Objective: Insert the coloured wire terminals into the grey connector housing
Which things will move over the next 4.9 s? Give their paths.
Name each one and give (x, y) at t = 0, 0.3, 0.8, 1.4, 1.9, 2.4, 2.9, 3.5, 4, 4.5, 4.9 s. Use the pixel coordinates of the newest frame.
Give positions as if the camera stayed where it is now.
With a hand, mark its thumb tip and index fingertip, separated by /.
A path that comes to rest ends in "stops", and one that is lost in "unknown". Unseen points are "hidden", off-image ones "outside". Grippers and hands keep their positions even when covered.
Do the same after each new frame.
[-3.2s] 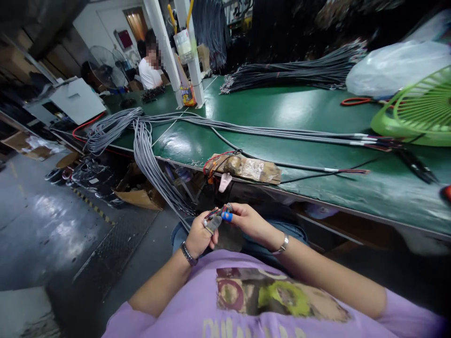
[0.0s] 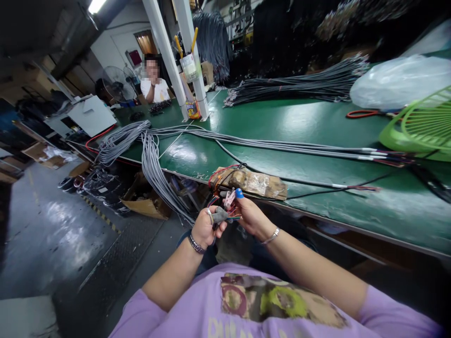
left hand: (228, 212)/(224, 218) (228, 214)/(225, 220) (228, 219)/(224, 227) (224, 216)/(224, 220) (225, 218)/(224, 224) (233, 228)/(231, 231) (221, 219)/(220, 225) (225, 214)/(222, 220) (226, 215)/(222, 221) (222, 216)/(219, 221) (224, 213)/(222, 218)
right hand: (236, 189)/(227, 200) (234, 187)/(228, 196) (238, 190)/(228, 200) (233, 190)/(228, 200) (236, 205)/(228, 213) (228, 223)/(229, 223) (234, 210)/(233, 217) (235, 191)/(226, 202) (236, 189)/(228, 200) stops

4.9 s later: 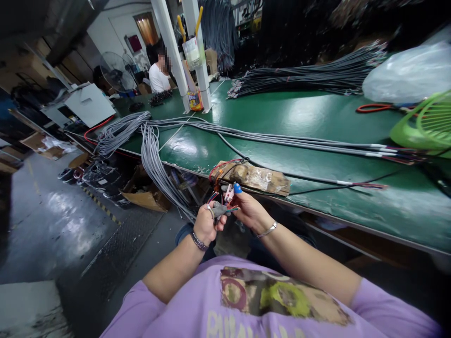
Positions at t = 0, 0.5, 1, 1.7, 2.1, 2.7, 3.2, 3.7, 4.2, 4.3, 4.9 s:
left hand: (225, 207)/(221, 212) (222, 211)/(219, 216) (223, 208)/(220, 213) (228, 217)/(225, 220) (230, 220)/(227, 223) (235, 226)/(234, 231) (232, 220)/(231, 223) (219, 212)/(221, 219) (223, 216)/(224, 221) (220, 213)/(222, 220) (220, 214)/(220, 221)
right hand: (235, 183)/(229, 193) (233, 187)/(228, 193) (236, 185)/(226, 193) (227, 210)/(227, 213) (231, 211)/(229, 214) (224, 218)/(223, 219) (225, 217)/(227, 216) (223, 211)/(225, 215) (224, 207)/(229, 216) (228, 205)/(231, 215) (224, 213)/(227, 216)

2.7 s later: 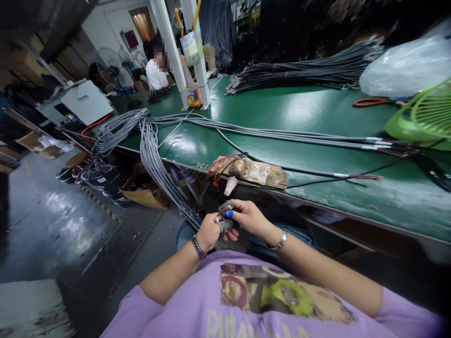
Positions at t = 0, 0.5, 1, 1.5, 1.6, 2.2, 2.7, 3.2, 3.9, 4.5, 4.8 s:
left hand: (235, 220)/(234, 225) (232, 214)/(231, 217) (218, 206)/(221, 214) (223, 210)/(224, 215) (220, 207)/(222, 215) (220, 208)/(220, 215) (220, 208)/(220, 215) (229, 214)/(226, 216) (220, 208)/(219, 214) stops
right hand: (223, 212)/(223, 213) (225, 210)/(227, 210) (223, 205)/(225, 209) (224, 201)/(229, 210) (228, 199)/(231, 209) (223, 207)/(227, 210) (225, 206)/(227, 209) (223, 210)/(227, 213) (235, 197)/(236, 201) (225, 206)/(229, 210) (226, 208)/(230, 212)

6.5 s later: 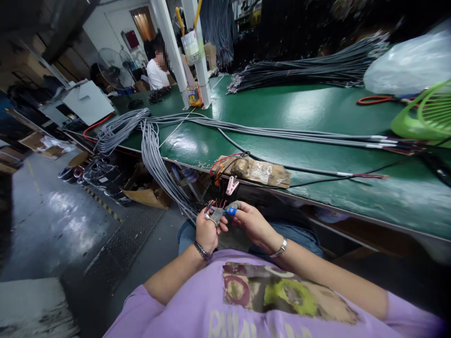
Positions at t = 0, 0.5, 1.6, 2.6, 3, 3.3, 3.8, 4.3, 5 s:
left hand: (222, 209)/(220, 212) (224, 209)/(221, 213) (231, 200)/(228, 206) (226, 201)/(224, 206) (226, 199)/(224, 204) (227, 200)/(225, 204) (226, 203)/(224, 208) (234, 213)/(231, 215) (223, 203)/(223, 210)
right hand: (227, 209)/(230, 212) (225, 209)/(228, 210) (239, 178)/(229, 188) (238, 180)/(230, 188) (239, 176)/(225, 188) (238, 175)/(228, 184) (243, 181)/(230, 193) (229, 208)/(230, 210) (238, 184)/(232, 194)

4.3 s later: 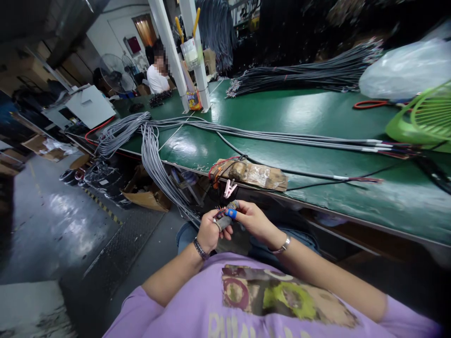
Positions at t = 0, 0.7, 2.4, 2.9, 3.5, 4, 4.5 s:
left hand: (231, 216)/(229, 218) (221, 207)/(221, 213) (223, 201)/(223, 207) (220, 205)/(220, 209) (222, 202)/(222, 205) (220, 204)/(219, 208) (236, 218)/(233, 222)
right hand: (226, 211)/(228, 214) (236, 187)/(230, 197) (235, 179)/(227, 186) (233, 184)/(227, 190) (234, 181)/(227, 189) (238, 183)/(228, 193) (224, 212)/(227, 214)

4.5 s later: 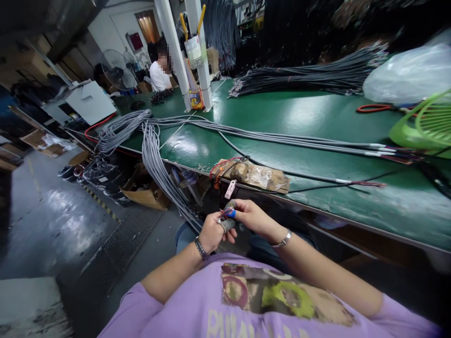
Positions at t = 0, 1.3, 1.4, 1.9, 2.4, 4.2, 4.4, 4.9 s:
left hand: (237, 219)/(234, 223) (222, 208)/(223, 214) (223, 210)/(224, 215) (224, 209)/(222, 214) (224, 205)/(225, 210) (224, 201)/(222, 206) (223, 204)/(222, 209) (223, 208)/(221, 212)
right hand: (224, 213)/(228, 215) (230, 206)/(233, 211) (230, 205)/(231, 210) (226, 207)/(231, 212) (232, 188)/(228, 196) (235, 181)/(227, 189) (241, 183)/(230, 194) (228, 205)/(231, 208)

